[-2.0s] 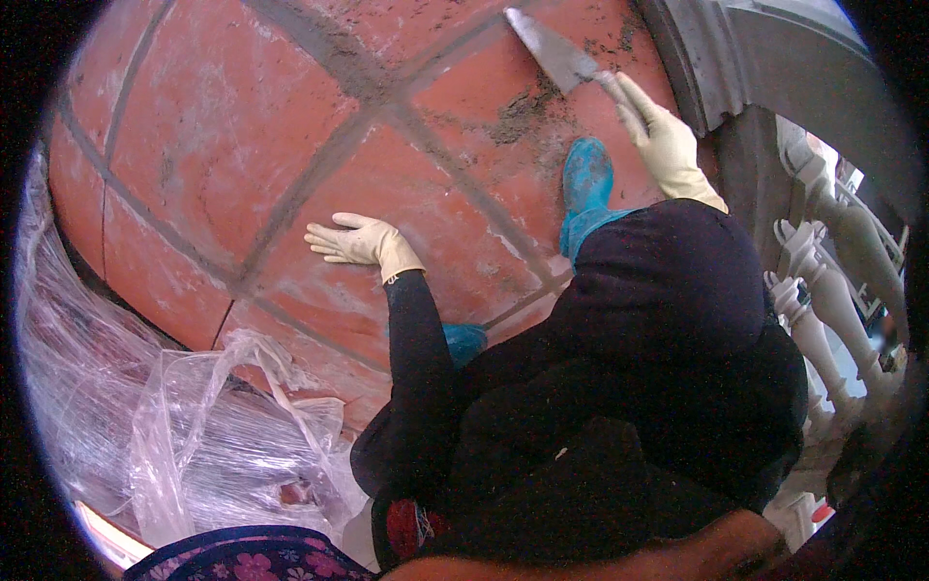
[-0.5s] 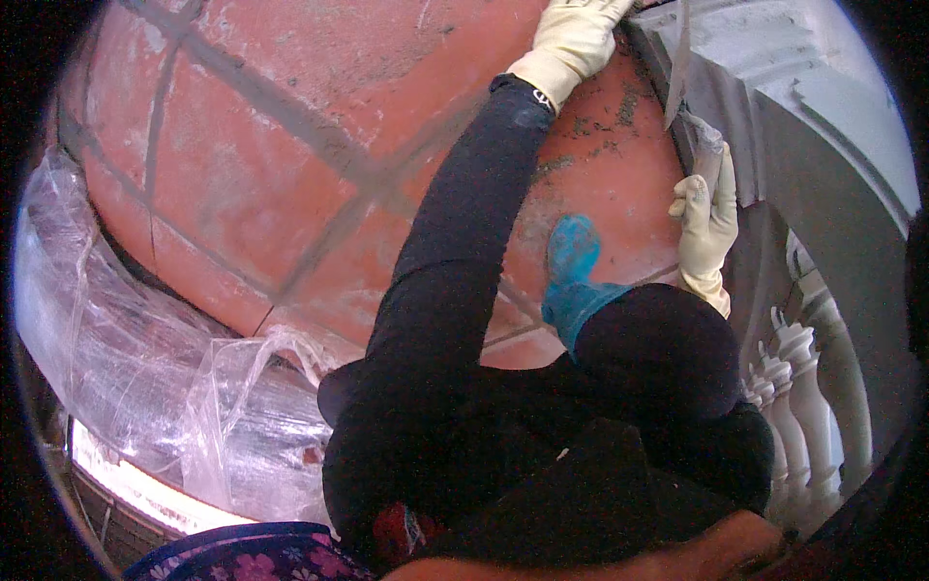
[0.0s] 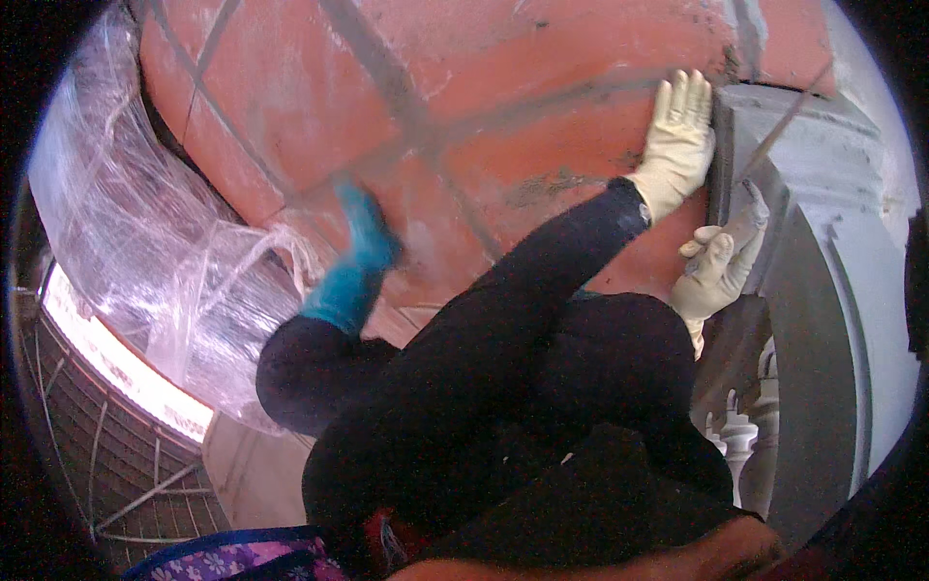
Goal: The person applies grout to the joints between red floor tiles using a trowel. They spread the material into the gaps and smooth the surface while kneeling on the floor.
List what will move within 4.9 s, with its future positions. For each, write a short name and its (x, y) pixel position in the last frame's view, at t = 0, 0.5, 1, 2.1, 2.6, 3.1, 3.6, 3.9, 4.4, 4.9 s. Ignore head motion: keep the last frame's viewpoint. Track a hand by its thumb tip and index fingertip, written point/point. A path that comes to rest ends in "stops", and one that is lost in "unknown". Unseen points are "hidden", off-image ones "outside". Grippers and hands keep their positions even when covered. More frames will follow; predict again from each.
pointed metal trowel: (764, 148) (748, 150) (769, 207) (454, 54) outside outside outside outside outside (494, 22)
left hand: (702, 132)/(699, 82) (662, 168)/(666, 136) (608, 214)/(625, 192) (305, 33)/(280, 24) (315, 21)/(291, 8) (313, 24)/(289, 10) unknown
right hand: (721, 236)/(755, 214) (710, 234)/(744, 212) (703, 280)/(739, 263) (498, 105)/(491, 65) outside outside outside outside outside (554, 7)/outside

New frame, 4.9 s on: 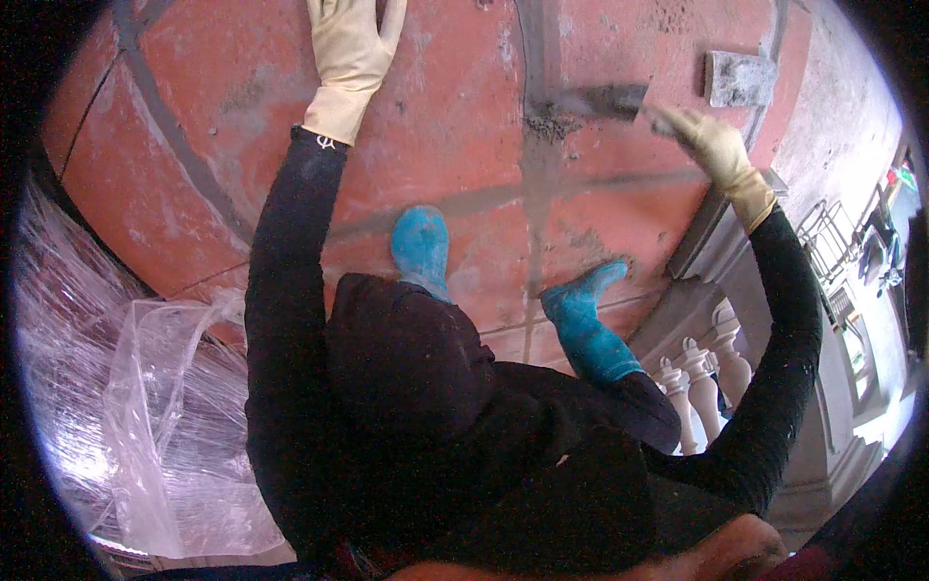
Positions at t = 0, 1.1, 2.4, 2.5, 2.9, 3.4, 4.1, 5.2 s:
pointed metal trowel: (617, 100) (596, 153) (555, 201) (503, 179) (571, 173) (510, 133) (643, 89) (513, 38)
left hand: outside outside (393, 13)/outside (388, 10)/outside (385, 15)/outside (376, 18)/outside (332, 14)/outside outside
right hand: (679, 122)/(656, 90) (656, 163)/(639, 139) (523, 249)/(552, 230) (484, 245)/(512, 219) (529, 223)/(563, 202) (502, 202)/(530, 173) (594, 136)/(626, 117) (579, 111)/(577, 60)

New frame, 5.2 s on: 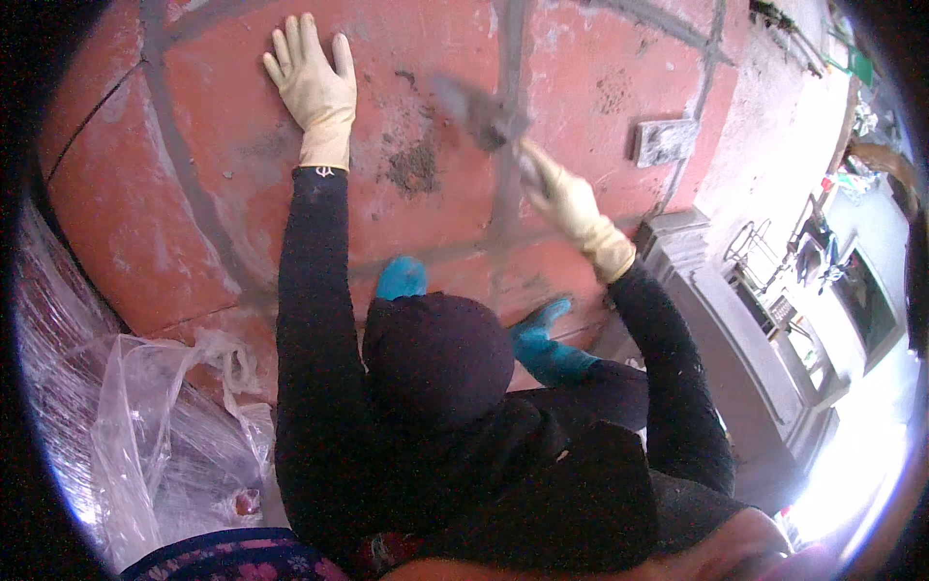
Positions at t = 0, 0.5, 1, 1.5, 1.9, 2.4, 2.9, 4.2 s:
pointed metal trowel: (486, 119) (594, 25) (586, 13) (581, 22) (585, 31) (561, 62) (549, 106) (555, 62)
left hand: (344, 33)/(308, 12) (347, 39)/(317, 18) (333, 36)/(302, 13) (313, 37)/(284, 14) unknown
right hand: (534, 181)/(535, 140) (631, 84)/(633, 52) (623, 57)/(615, 27) (611, 51)/(602, 19) (607, 49)/(599, 22) (602, 100)/(591, 70) (596, 138)/(583, 110) (593, 102)/(583, 73)

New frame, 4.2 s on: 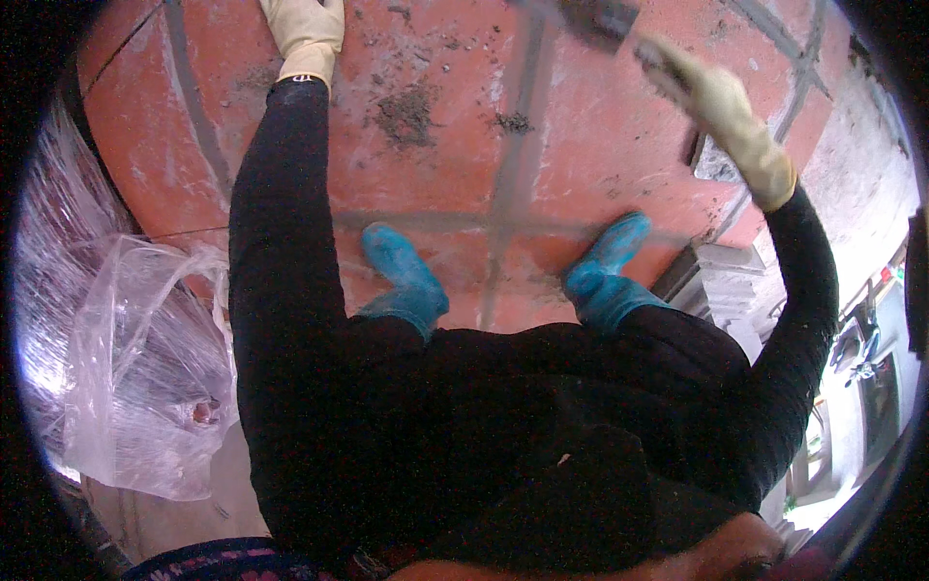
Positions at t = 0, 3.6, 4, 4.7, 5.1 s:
pointed metal trowel: (602, 20) (562, 193) (575, 175) (658, 101) (531, 247)
right hand: (646, 76)/(638, 40) (603, 228)/(598, 194) (615, 218)/(615, 183) (669, 157)/(680, 120) (590, 243)/(572, 225)

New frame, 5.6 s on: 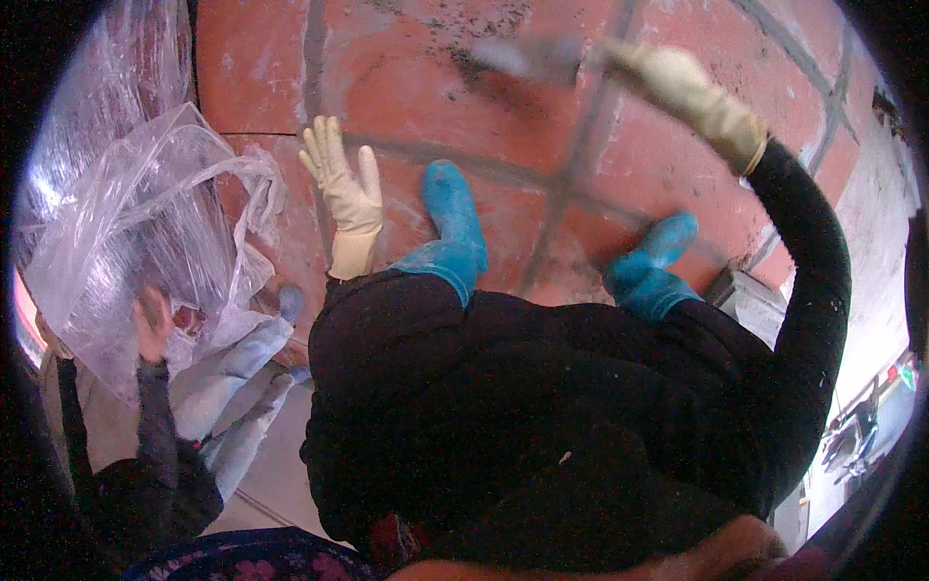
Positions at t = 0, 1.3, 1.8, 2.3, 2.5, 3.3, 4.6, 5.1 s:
pointed metal trowel: (547, 60) (542, 12) (543, 26) (715, 16) (694, 8) outside (636, 85) (623, 128)
left hand: (369, 148)/(331, 117) (395, 148)/(369, 115) (385, 152)/(357, 121) (370, 149)/(344, 119) (385, 122)/(360, 90) (417, 70)/(394, 36) unknown
right hand: (610, 77)/(598, 64) (605, 35)/(598, 17) (609, 44)/(601, 23) (737, 55)/(744, 42) (706, 56)/(716, 31) (654, 44)/(676, 21) (635, 143)/(658, 110) (617, 195)/(640, 156)

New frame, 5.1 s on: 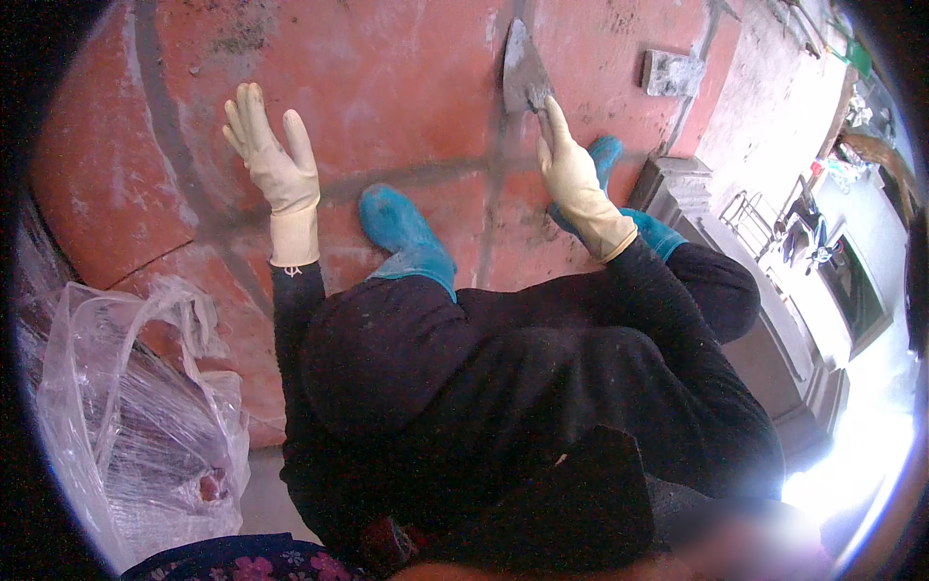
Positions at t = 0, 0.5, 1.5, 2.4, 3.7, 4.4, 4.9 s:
pointed metal trowel: (527, 80) (519, 117) (506, 175) (556, 101) (339, 68) (227, 129) (188, 136)
left hand: (296, 110)/(254, 84) (298, 108)/(257, 81) (286, 97)/(238, 69) (285, 209)/(243, 206) (289, 285)/(262, 296) (244, 240)/(229, 261) (298, 194)/(254, 202)
right hand: (542, 144)/(553, 102) (530, 181)/(543, 139) (514, 236)/(527, 198) (603, 142)/(598, 121) (414, 90)/(395, 61) (256, 95)/(231, 98) (214, 97)/(192, 105)

